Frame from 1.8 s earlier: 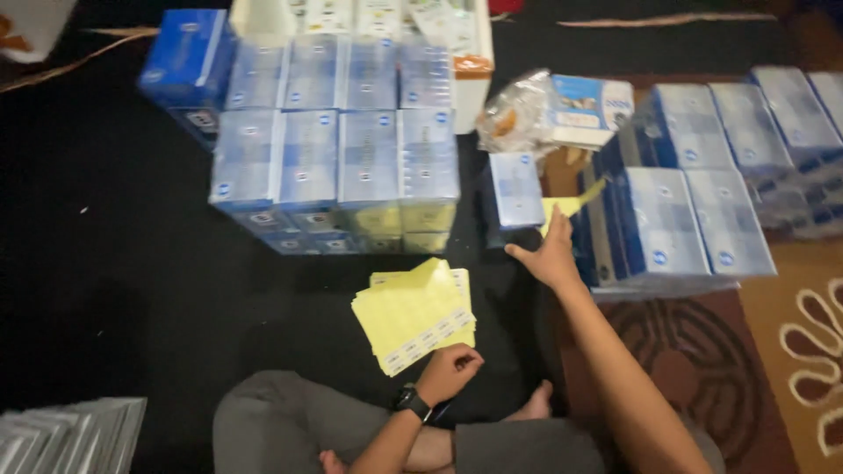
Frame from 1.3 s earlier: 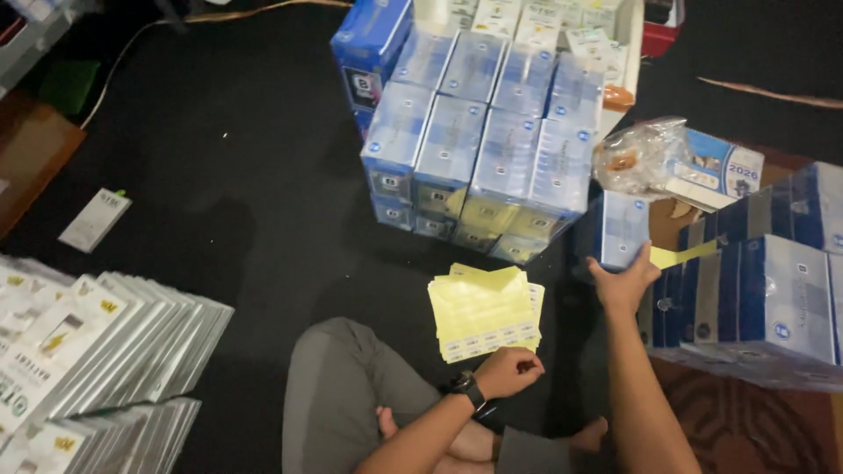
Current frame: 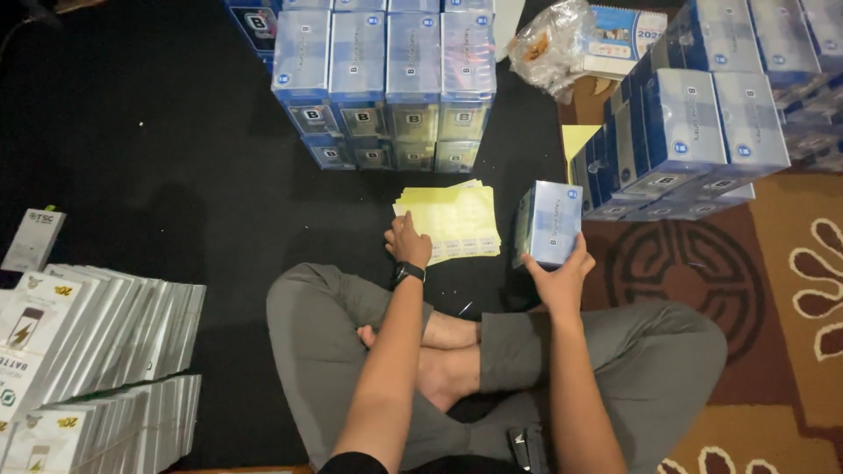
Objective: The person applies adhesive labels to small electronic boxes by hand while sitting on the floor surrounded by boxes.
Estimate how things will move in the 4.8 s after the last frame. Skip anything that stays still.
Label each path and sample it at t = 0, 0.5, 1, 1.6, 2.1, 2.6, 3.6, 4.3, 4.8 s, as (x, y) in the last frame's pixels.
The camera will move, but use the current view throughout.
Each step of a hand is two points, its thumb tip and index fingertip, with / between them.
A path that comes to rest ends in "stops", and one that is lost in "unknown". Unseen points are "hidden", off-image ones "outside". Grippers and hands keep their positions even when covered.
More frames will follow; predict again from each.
left hand: (421, 236)/(407, 216) (475, 201)/(468, 174) (481, 196)/(494, 185) (402, 216)/(385, 206) (418, 228)/(409, 217) (417, 230)/(412, 213) (404, 237)/(405, 227) (420, 237)/(418, 222) (409, 231)/(393, 218)
right hand: (520, 260)/(581, 237) (521, 256)/(579, 235) (516, 255)/(573, 231) (471, 240)/(497, 215) (482, 235)/(493, 217) (495, 234)/(502, 217) (495, 239)/(497, 224) (496, 228)/(509, 209) (480, 240)/(497, 209)

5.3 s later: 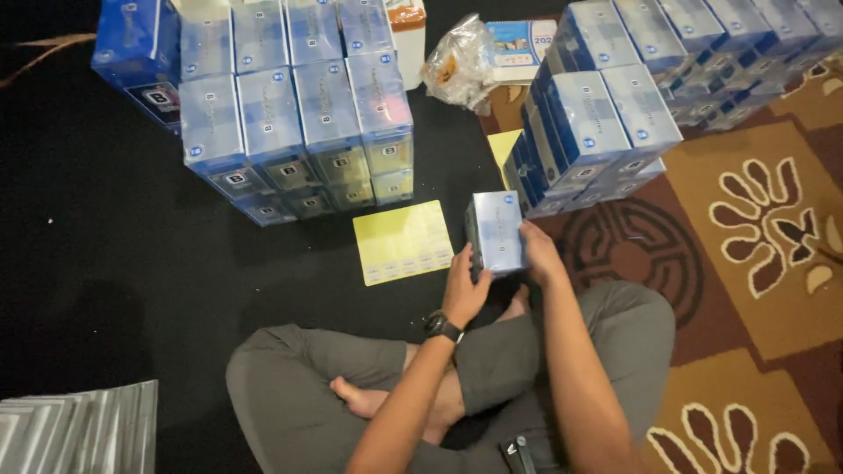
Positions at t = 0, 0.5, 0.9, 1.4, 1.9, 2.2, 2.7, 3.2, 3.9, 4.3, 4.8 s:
blue shrink-wrapped battery box: (495, 233) (489, 242) (467, 266) (417, 268) (415, 269) (419, 267) (418, 268) (418, 266) (420, 262) (420, 257) (422, 264)
left hand: (486, 271)/(469, 244) (505, 280)/(471, 245) (464, 299)/(444, 270) (408, 303)/(393, 265) (417, 299)/(403, 260) (427, 289)/(423, 282) (426, 290)/(424, 287) (427, 286)/(427, 287) (430, 284)/(427, 289) (429, 278)/(425, 284) (428, 280)/(425, 279)
right hand: (517, 219)/(517, 218) (496, 242)/(508, 236) (497, 274)/(535, 241) (444, 285)/(459, 244) (436, 292)/(441, 266) (433, 291)/(434, 279) (431, 290)/(434, 281) (433, 287)/(436, 280) (432, 286)/(434, 284) (430, 282)/(434, 281) (430, 273)/(434, 275)

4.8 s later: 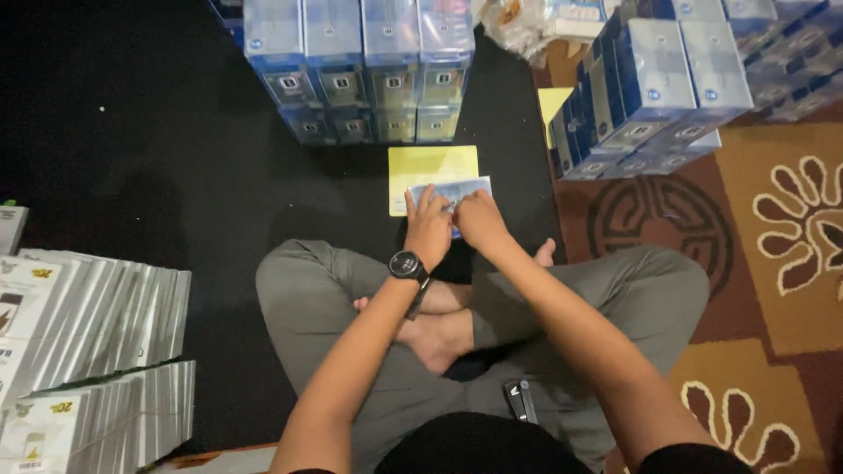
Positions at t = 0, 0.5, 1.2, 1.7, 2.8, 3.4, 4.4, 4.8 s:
right hand: (455, 220)/(458, 224) (463, 232)/(466, 223) (461, 232)/(463, 227) (461, 229)/(463, 226) (461, 223)/(460, 222) (466, 218)/(464, 219) (467, 231)/(467, 226) (467, 232)/(466, 229)

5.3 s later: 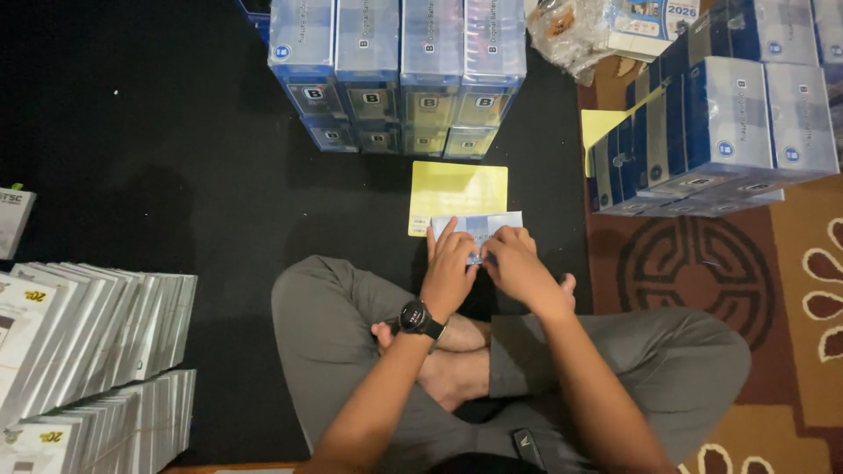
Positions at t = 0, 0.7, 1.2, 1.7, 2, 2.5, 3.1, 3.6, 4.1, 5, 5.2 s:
right hand: (489, 267)/(488, 262) (488, 266)/(488, 264) (485, 272)/(487, 265) (491, 267)/(491, 268) (490, 269)/(489, 272) (484, 272)/(494, 269) (481, 266)/(490, 278) (478, 270)/(492, 286) (478, 266)/(491, 277) (490, 270)/(493, 269) (488, 271)/(498, 277)

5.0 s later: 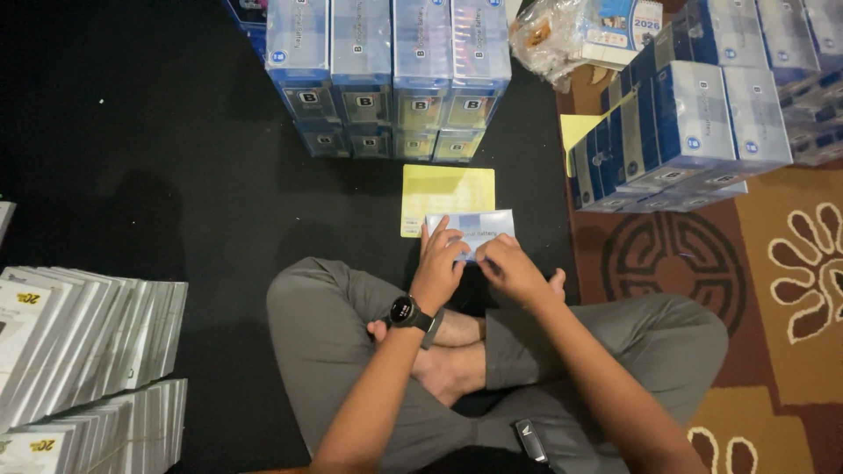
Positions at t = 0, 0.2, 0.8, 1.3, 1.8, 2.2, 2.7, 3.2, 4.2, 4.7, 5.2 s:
left hand: (464, 262)/(466, 255) (464, 262)/(467, 257) (456, 251)/(456, 243) (468, 260)/(464, 258) (471, 273)/(478, 261) (478, 257)/(477, 258) (475, 261)/(485, 258) (471, 259)/(484, 259) (481, 248)/(486, 257) (472, 255)/(480, 248) (473, 257)/(481, 251)
right hand: (479, 263)/(482, 262) (478, 264)/(487, 270) (476, 278)/(479, 278) (469, 265)/(478, 274) (533, 335)/(533, 330) (522, 378)/(524, 390) (516, 382)/(511, 389) (542, 404)/(530, 402) (489, 253)/(487, 254) (491, 263)/(489, 257) (486, 264)/(486, 257)

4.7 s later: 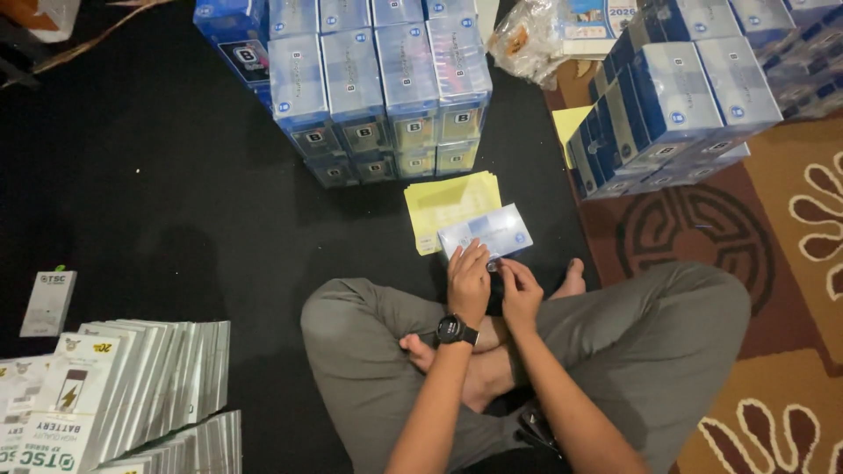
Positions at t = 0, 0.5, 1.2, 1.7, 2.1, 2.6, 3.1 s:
right hand: (504, 266)/(500, 261) (500, 267)/(498, 261) (495, 263)/(502, 261) (494, 260)/(498, 260) (495, 260)/(497, 262) (502, 256)/(505, 257) (486, 265)/(493, 264)

